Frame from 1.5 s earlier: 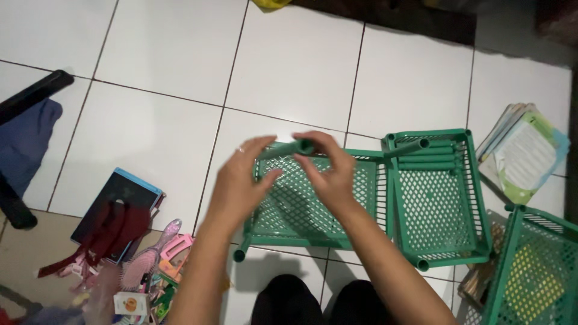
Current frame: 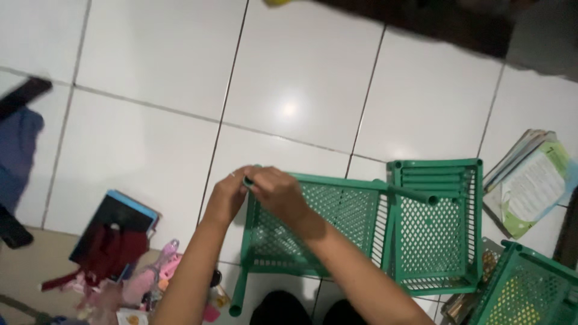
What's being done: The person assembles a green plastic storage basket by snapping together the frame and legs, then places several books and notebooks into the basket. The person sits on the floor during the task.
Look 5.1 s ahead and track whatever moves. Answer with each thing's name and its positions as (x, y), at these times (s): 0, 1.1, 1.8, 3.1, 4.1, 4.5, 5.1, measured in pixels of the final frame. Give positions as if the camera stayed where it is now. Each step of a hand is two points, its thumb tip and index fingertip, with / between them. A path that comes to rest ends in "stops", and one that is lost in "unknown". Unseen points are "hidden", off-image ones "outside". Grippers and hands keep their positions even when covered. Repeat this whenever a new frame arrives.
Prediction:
green plastic basket tray: (528, 293) (515, 316) outside (335, 230) (338, 226) (336, 222) (338, 221)
left hand: (245, 179)/(250, 164) outside outside (230, 318)/(219, 298) (232, 288)/(226, 274) (231, 282)/(226, 269) (236, 280)/(232, 266)
right hand: (249, 182)/(245, 166) outside outside (427, 238)/(420, 232) (430, 241)/(424, 233) (424, 237)/(418, 233) (424, 235)/(418, 226)

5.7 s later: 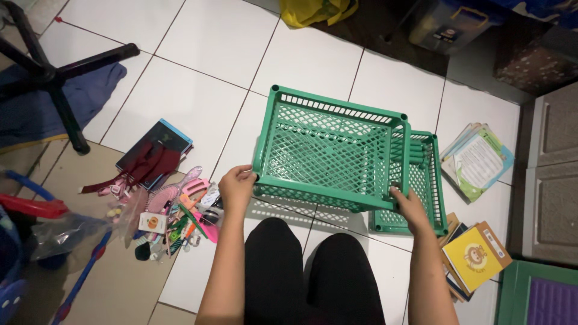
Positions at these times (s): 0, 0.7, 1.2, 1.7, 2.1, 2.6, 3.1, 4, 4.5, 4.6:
green plastic basket tray: (331, 149) (330, 151) (328, 150) (324, 161) (328, 168) (329, 163) (324, 155) (327, 158) stops
left hand: (254, 175)/(250, 168) (252, 177)/(248, 173) (251, 174)/(248, 170) (257, 142)/(246, 132) (276, 105)/(266, 102) (277, 104)/(268, 95) (237, 172)/(243, 154) (259, 192)/(256, 181) (257, 199)/(253, 183) (257, 199)/(254, 184)
right hand: (393, 189)/(393, 189) (391, 187)/(392, 191) (385, 190)/(388, 191) (408, 172)/(404, 170) (395, 127)/(393, 133) (396, 130)/(396, 137) (301, 170)/(302, 154) (219, 157)/(216, 145) (239, 126)/(239, 109) (252, 109)/(255, 90)

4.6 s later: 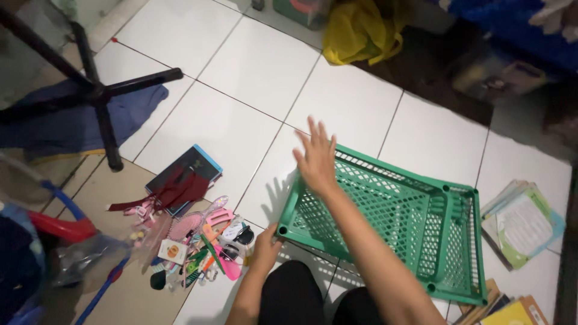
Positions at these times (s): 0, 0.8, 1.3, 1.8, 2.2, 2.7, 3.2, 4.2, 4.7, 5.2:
green plastic basket tray: (363, 213) (372, 166) stops
green plastic leg tube: (451, 214) (451, 214) (451, 214) (451, 214) (445, 210) (454, 214) (503, 279) (461, 237) stops
left hand: (282, 240)/(281, 223) (315, 224)/(304, 189) (337, 229)/(324, 198) (339, 209)/(329, 185) (340, 190)/(335, 165) (346, 189)/(341, 171) (403, 230)/(409, 220) stops
right hand: (293, 152)/(298, 133) (434, 225)/(464, 205) (444, 242)/(451, 224) (449, 268)/(449, 261) (425, 220)/(431, 211) (444, 224)/(456, 218) (490, 269)/(494, 251) (440, 233)/(447, 229) (473, 220)/(466, 237) (474, 215)/(467, 214)

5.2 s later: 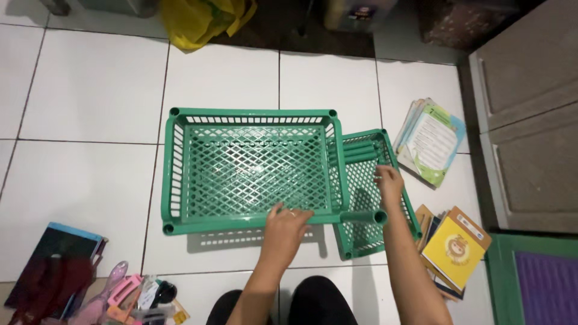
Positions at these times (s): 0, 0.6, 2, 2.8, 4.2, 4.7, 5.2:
green plastic leg tube: (359, 158) (359, 163) (348, 94) stops
green plastic leg tube: (359, 152) (359, 152) hidden (362, 158) (213, 74) (168, 85) (161, 88)
left hand: (308, 227)/(311, 214) (305, 235)/(310, 219) (312, 201)/(301, 151) (313, 203)/(301, 155) (169, 167)/(156, 156) (183, 175)/(179, 168) (187, 176)/(183, 172)
right hand: (383, 164)/(378, 165) (355, 158)/(355, 164) (339, 103)/(347, 98) (352, 153)/(349, 159) (215, 97)/(224, 82) (175, 104)/(180, 90) (173, 108)/(175, 98)

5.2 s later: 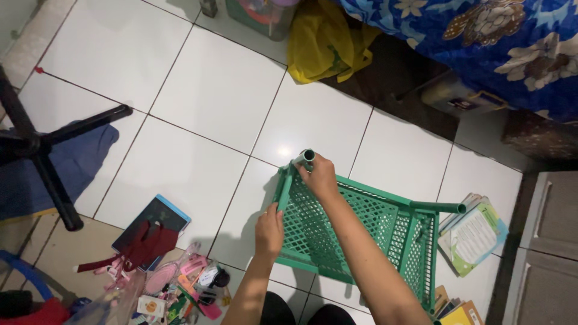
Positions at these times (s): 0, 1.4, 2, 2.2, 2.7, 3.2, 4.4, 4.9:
green plastic leg tube: hidden (433, 215) (409, 221) (408, 228) (529, 324) (307, 313) (271, 267) (281, 267)
left hand: (281, 212)/(276, 205) (389, 250)/(397, 235) (377, 256)/(384, 244) (377, 254)/(386, 244) (363, 289)/(370, 286) outside/(308, 304) (271, 262)/(271, 252) (277, 264)/(277, 253)
right hand: (296, 165)/(301, 158) (444, 242)/(445, 239) (391, 225)/(391, 218) (401, 231)/(402, 223) outside outside/(335, 317) (268, 282)/(267, 267) (277, 279)/(277, 264)

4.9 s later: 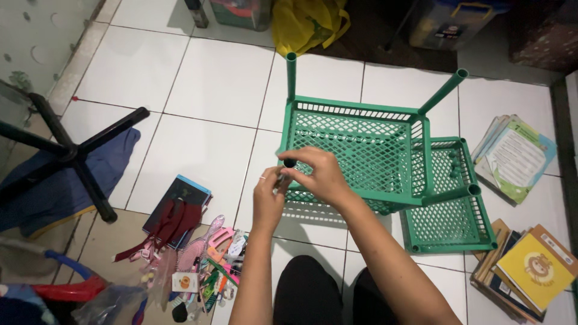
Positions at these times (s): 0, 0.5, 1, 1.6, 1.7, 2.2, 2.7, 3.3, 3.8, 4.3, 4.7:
green plastic basket tray: (445, 197) (445, 197) (445, 197) (445, 197) (445, 197) (445, 197) (445, 197) (435, 195) (510, 166) (556, 98) (417, 90)
left hand: (288, 179)/(286, 167) (283, 179)/(281, 166) (285, 180)/(282, 167) (279, 181)/(278, 175) (279, 180)/(276, 174) (283, 208)/(270, 194) (378, 233)/(385, 225) (371, 235)/(377, 229) (341, 238)/(349, 231) (301, 191)/(309, 185) (275, 155)/(270, 135)
right hand: (284, 172)/(281, 156) (279, 173)/(276, 158) (284, 173)/(282, 158) (274, 174)/(274, 163) (272, 174)/(272, 161) (360, 235)/(358, 225) (454, 249)/(460, 249) (438, 239)/(439, 240) (519, 228)/(518, 228) outside (525, 126)/(516, 129)

